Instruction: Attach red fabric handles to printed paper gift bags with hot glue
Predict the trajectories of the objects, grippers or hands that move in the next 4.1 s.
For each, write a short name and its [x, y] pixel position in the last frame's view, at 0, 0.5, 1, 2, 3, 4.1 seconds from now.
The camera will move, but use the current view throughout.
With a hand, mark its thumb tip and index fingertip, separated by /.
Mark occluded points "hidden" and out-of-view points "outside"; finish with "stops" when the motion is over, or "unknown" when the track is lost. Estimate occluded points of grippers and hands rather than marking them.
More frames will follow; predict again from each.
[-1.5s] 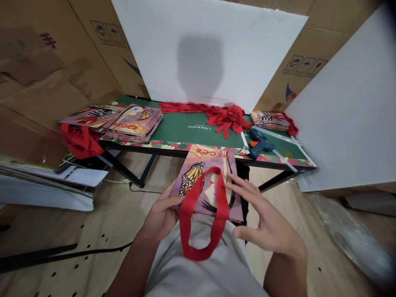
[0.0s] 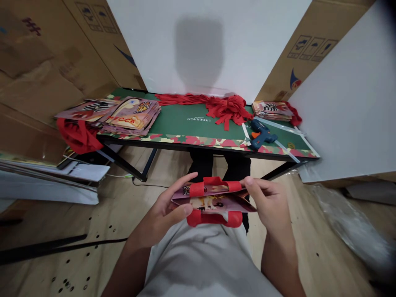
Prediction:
printed gift bag with red handles: [212, 200] [214, 198] [214, 197] [207, 223] [207, 195] [206, 198]
right hand: [243, 177]/[235, 193] [245, 177]/[236, 195] [245, 178]/[234, 189] [220, 194]/[213, 188] [223, 192]/[222, 187] [219, 198]/[217, 199]

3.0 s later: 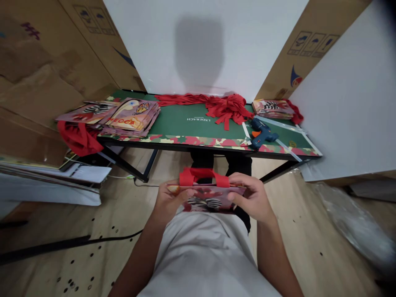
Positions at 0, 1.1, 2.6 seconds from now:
printed gift bag with red handles: [206, 196] [205, 200] [213, 172]
left hand: [197, 190]/[197, 187] [201, 205]/[205, 196] [187, 153]/[187, 153]
right hand: [222, 193]/[221, 188] [218, 199]/[217, 200] [243, 174]/[236, 170]

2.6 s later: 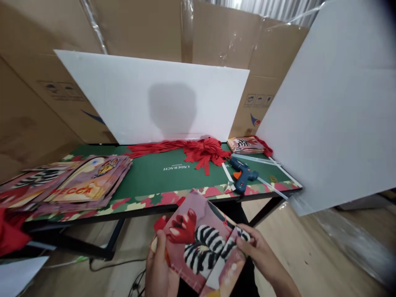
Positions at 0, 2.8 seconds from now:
printed gift bag with red handles: [201, 246] [245, 143]
left hand: [165, 225]/[166, 219] [117, 192]/[115, 186]
right hand: [239, 241]/[229, 231] [236, 151]/[238, 149]

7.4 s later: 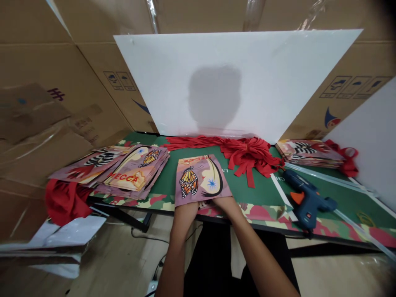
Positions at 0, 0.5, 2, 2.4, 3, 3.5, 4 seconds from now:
left hand: [201, 187]/[196, 173] [185, 224]/[182, 222] [194, 198]/[202, 186] [196, 198]/[203, 187] [195, 198]/[201, 187] [195, 199]/[199, 186] [202, 223]/[212, 207]

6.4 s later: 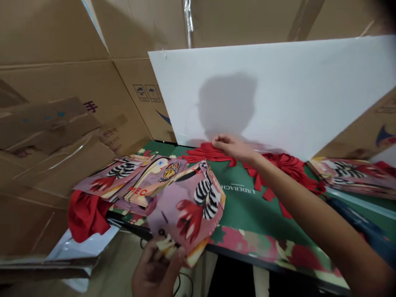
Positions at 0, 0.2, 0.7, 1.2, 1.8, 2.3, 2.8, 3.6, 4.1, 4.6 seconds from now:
printed butterfly and zebra gift bag: hidden [214, 213] [258, 232] [267, 231] [261, 231] [262, 233] [264, 233] [232, 221] [240, 236] [254, 256]
red fabric handle strip: [209, 147] [228, 202] [301, 275] [308, 288] outside outside [318, 292] outside hidden outside
right hand: [211, 142]/[211, 147] [236, 197]/[235, 200] [327, 281]/[304, 270] [303, 286]/[298, 288] [307, 294]/outside [303, 295]/[291, 296] [294, 279]/outside unknown

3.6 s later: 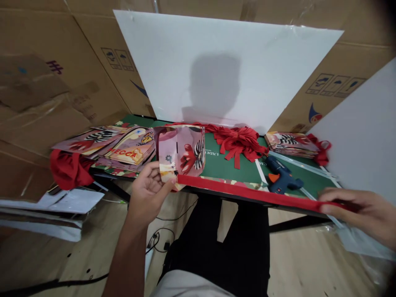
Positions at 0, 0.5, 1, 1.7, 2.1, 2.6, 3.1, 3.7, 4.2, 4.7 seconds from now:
printed butterfly and zebra gift bag: [181, 153] [182, 158] [187, 164] [181, 164] [181, 163] [181, 163] [182, 162] [187, 164] [194, 163] [194, 163]
red fabric handle strip: [254, 195] [281, 195] [198, 191] [195, 186] [197, 186] [200, 188] [198, 195] [206, 201] [209, 203] [211, 204]
left hand: [178, 179]/[167, 168] [189, 184]/[172, 167] [192, 180]/[175, 168] [189, 181]/[176, 171] [192, 184]/[179, 172] [194, 184]/[181, 171] [194, 183]/[181, 170] [197, 185]/[187, 172] [199, 187]/[197, 175] [200, 185]/[204, 169]

